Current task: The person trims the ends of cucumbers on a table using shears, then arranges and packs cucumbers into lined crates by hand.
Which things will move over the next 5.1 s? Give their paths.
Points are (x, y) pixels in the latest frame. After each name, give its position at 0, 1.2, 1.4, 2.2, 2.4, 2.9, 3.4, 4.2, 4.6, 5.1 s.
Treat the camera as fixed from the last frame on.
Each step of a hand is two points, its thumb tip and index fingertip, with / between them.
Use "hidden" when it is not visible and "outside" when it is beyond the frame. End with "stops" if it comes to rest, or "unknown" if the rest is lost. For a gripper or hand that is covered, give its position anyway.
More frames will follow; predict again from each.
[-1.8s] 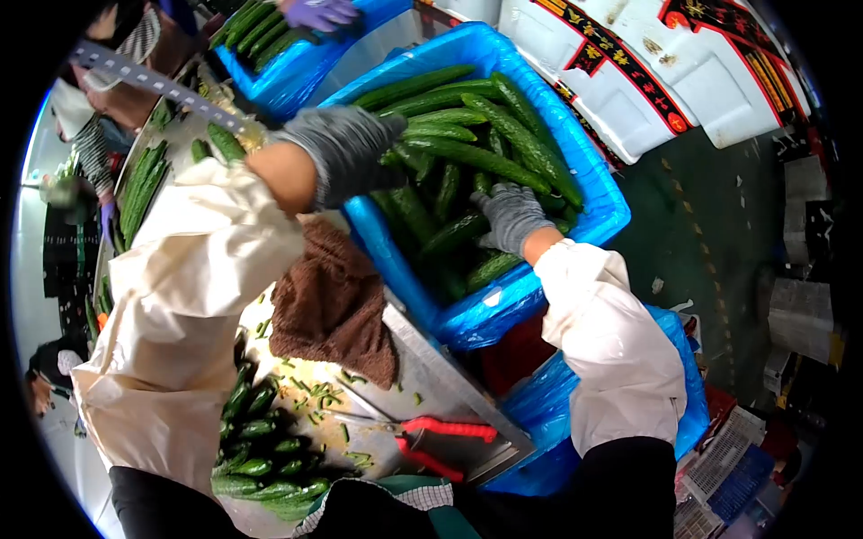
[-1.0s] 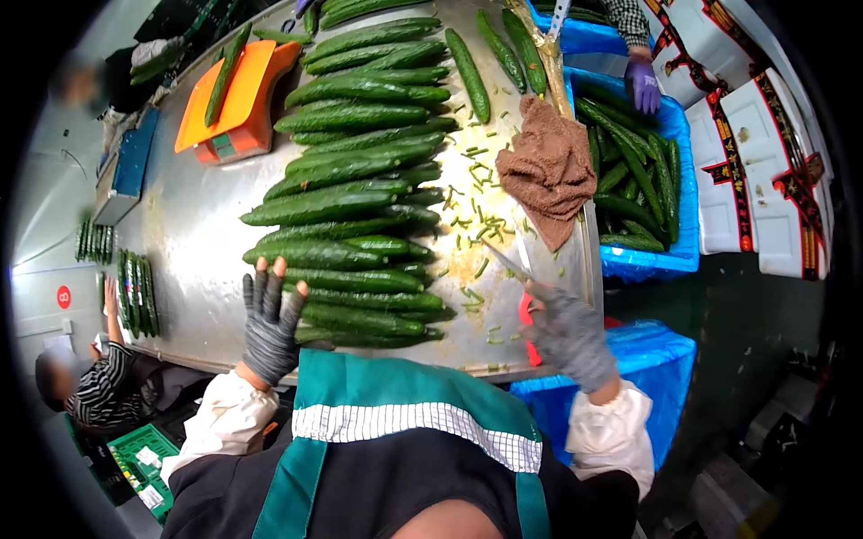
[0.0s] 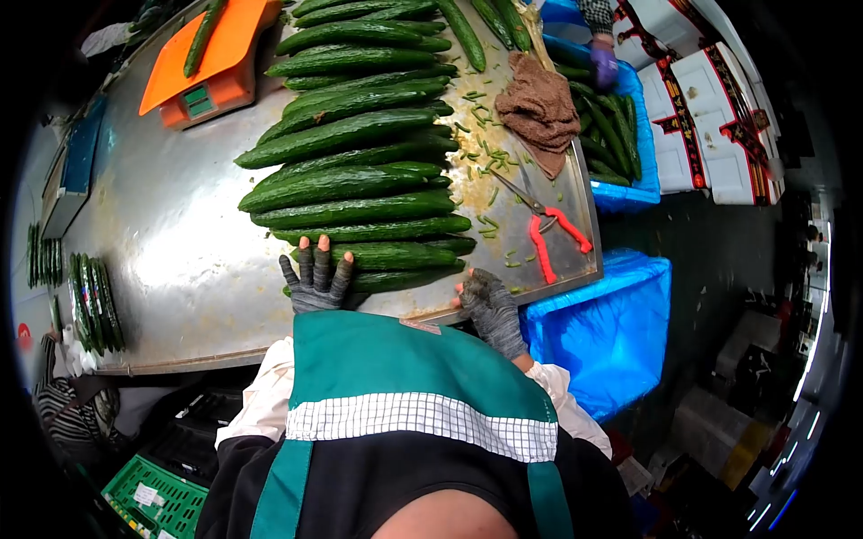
foam box with blue plastic liner: (603, 334) (603, 334) (603, 334) (603, 334) (603, 334) (603, 334) (587, 362) (581, 353) (574, 350) (575, 331)
row of trimmed cucumbers: (364, 216) (354, 197) (349, 177) (362, 104) (375, 106) (357, 105) stops
left hand: (368, 291)/(348, 252) (361, 277)/(349, 246) (352, 252)/(348, 223) (346, 199)/(334, 162) (350, 200)/(344, 165) (407, 265)/(412, 231) (536, 415)/(557, 407) (601, 370)/(597, 363) (556, 407)/(552, 398) (548, 387)/(531, 385)
right hand: (463, 294)/(467, 275) (444, 229)/(417, 242) (441, 206)/(416, 219) (419, 143)/(392, 161) (449, 220)/(421, 219) (556, 458)/(551, 459) (552, 447)/(553, 443) (544, 418)/(544, 413) (530, 401)/(532, 392) (539, 411)/(537, 399)

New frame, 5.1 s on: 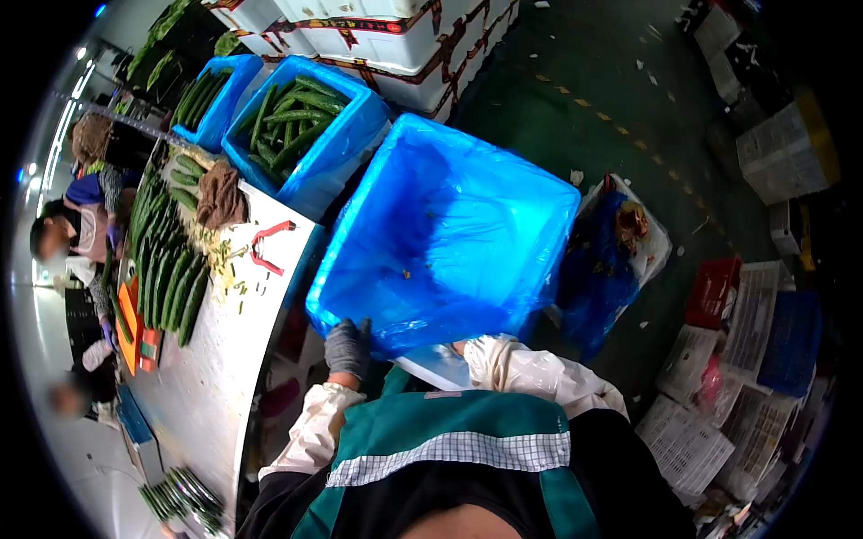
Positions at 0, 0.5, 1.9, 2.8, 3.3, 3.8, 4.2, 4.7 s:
foam box with blue plastic liner: (438, 243) (445, 250) (445, 246) (422, 254) stops
crumpled white plastic bag: hidden hidden (708, 351) (738, 297) (744, 295) (742, 143) (702, 32) outside
left hand: (368, 320)/(353, 331) (360, 319)/(350, 326) (446, 302)/(439, 301) (486, 406)/(478, 405) (616, 340)/(605, 353) (680, 180)/(670, 178) (671, 143)/(662, 142) (670, 146)/(663, 151)
right hand: (449, 344)/(447, 334) (467, 376)/(456, 361) (737, 354)/(744, 340) (746, 310)/(750, 298) (755, 297)/(759, 288) (766, 206)/(768, 201) (735, 132)/(734, 128) unknown

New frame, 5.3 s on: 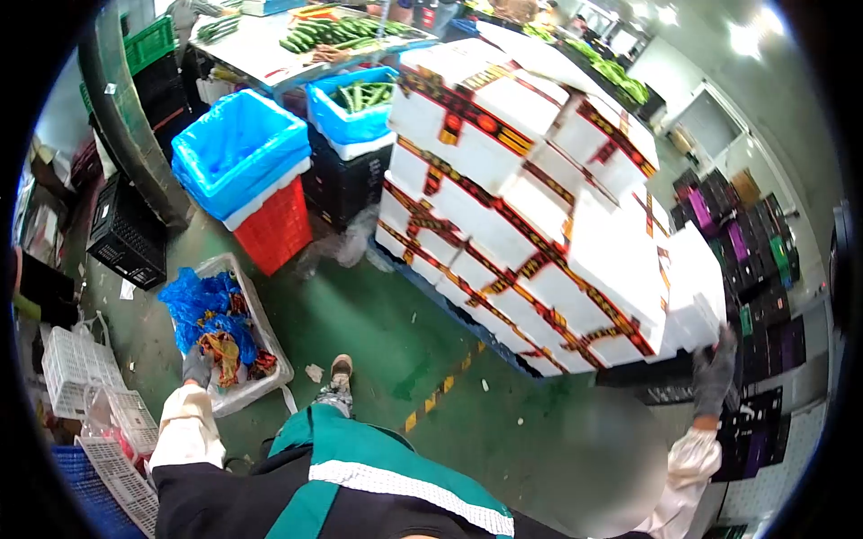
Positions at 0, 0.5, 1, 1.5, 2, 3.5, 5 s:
bunch of cucumbers: hidden hidden hidden (372, 125) (373, 119) (366, 58) (232, 140)
left hand: (211, 354)/(201, 346) (249, 187)/(232, 157) (244, 192)/(231, 173) (324, 82)/(321, 84) (367, 103)/(339, 100) (360, 61)/(348, 58) (221, 180)/(210, 172)
right hand: (702, 347)/(724, 322) (448, 302)/(454, 293) (337, 120)/(342, 118) (383, 119)/(392, 119) (371, 109)/(396, 109) (374, 66)/(373, 72) (228, 160)/(224, 161)

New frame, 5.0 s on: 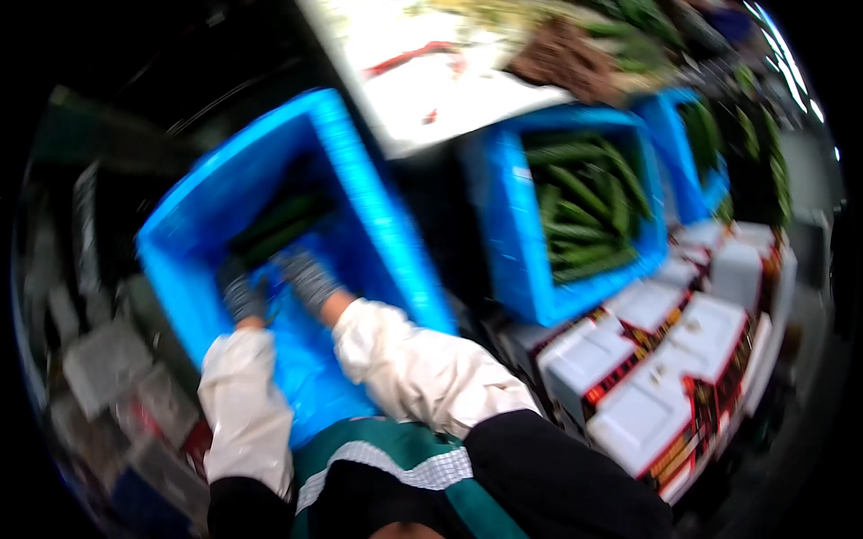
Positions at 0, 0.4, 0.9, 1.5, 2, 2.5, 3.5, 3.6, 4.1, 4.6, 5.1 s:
bunch of cucumbers: hidden (631, 183) (615, 185) (620, 192) (608, 186) (624, 190) (287, 321) (302, 308) (295, 248) (285, 240) (285, 240)
left hand: (263, 276)/(236, 253) (241, 288)/(225, 273) (615, 212)/(608, 198) (634, 196)/(609, 212) (627, 184)/(602, 197) (642, 192)/(642, 199) (277, 384)/(257, 335) (277, 363)/(266, 316) (259, 290)/(246, 244) (263, 278)/(248, 230) (561, 177)/(580, 137)
right hand: (275, 282)/(266, 276) (617, 200)/(630, 194) (622, 189)/(644, 188) (626, 202)/(635, 215) (620, 195)/(611, 197) (646, 197)/(633, 208) (279, 378)/(273, 332) (279, 360)/(283, 320) (295, 272)/(302, 268) (470, 312)/(420, 287) (585, 223)/(593, 171)

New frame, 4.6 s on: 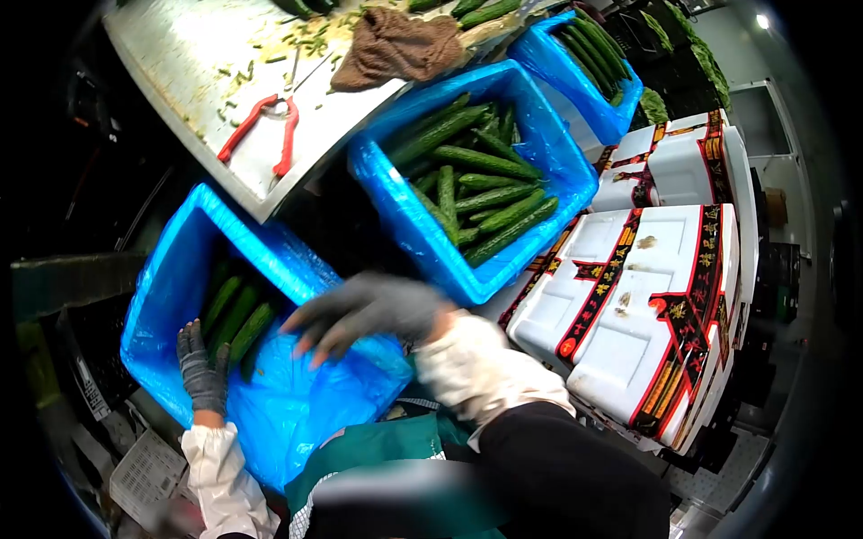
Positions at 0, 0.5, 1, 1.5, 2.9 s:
bunch of cucumbers: (434, 132) (449, 124) (451, 129) (473, 121) (197, 418)
left hand: (223, 352)/(196, 318) (446, 156)/(450, 110) (457, 150)/(433, 115) (473, 140)/(447, 111) (258, 415)/(247, 399)
right hand: (326, 339)/(295, 328) (492, 188)/(480, 135) (477, 189)/(463, 142) (482, 182)/(476, 138) (223, 438)/(157, 419)

